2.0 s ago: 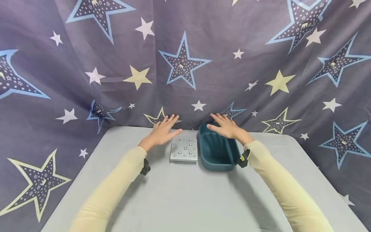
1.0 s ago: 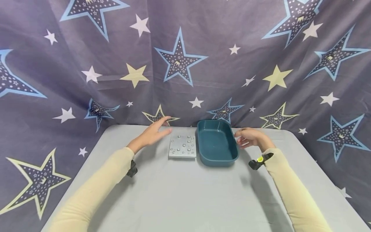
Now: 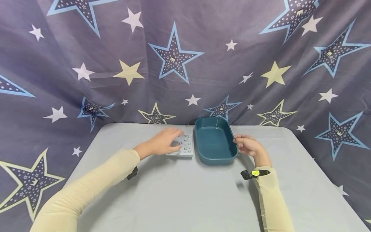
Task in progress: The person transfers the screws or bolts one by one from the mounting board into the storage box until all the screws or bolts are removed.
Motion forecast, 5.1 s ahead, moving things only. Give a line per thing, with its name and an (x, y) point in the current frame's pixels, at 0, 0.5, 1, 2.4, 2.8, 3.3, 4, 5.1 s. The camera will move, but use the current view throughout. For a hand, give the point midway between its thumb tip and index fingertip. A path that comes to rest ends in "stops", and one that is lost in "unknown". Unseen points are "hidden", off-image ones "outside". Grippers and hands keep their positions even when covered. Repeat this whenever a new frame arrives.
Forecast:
left hand: (178, 140) (183, 146) (187, 149) stops

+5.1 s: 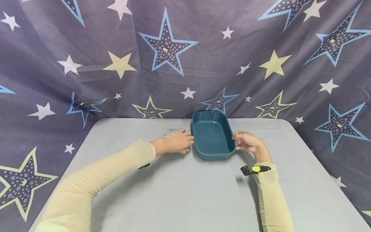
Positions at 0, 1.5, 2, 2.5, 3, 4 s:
left hand: (185, 146) (184, 143) (184, 143) (184, 141) (185, 140) (190, 118)

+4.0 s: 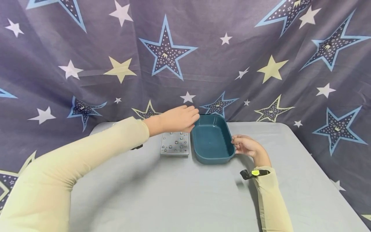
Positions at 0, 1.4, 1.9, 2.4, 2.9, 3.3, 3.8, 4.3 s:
left hand: (189, 122) (211, 121) (216, 120) (215, 124) (212, 128) (213, 126) (212, 129) (211, 130)

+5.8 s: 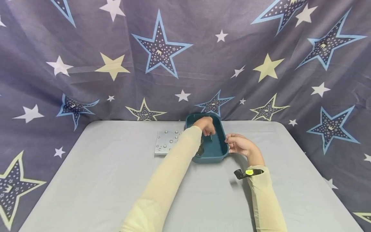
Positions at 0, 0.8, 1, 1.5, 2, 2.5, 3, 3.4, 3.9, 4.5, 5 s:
left hand: (206, 132) (207, 132) (207, 131) (207, 132) (206, 133) (206, 133) (210, 124) (208, 112) (189, 118) (175, 135) (171, 144)

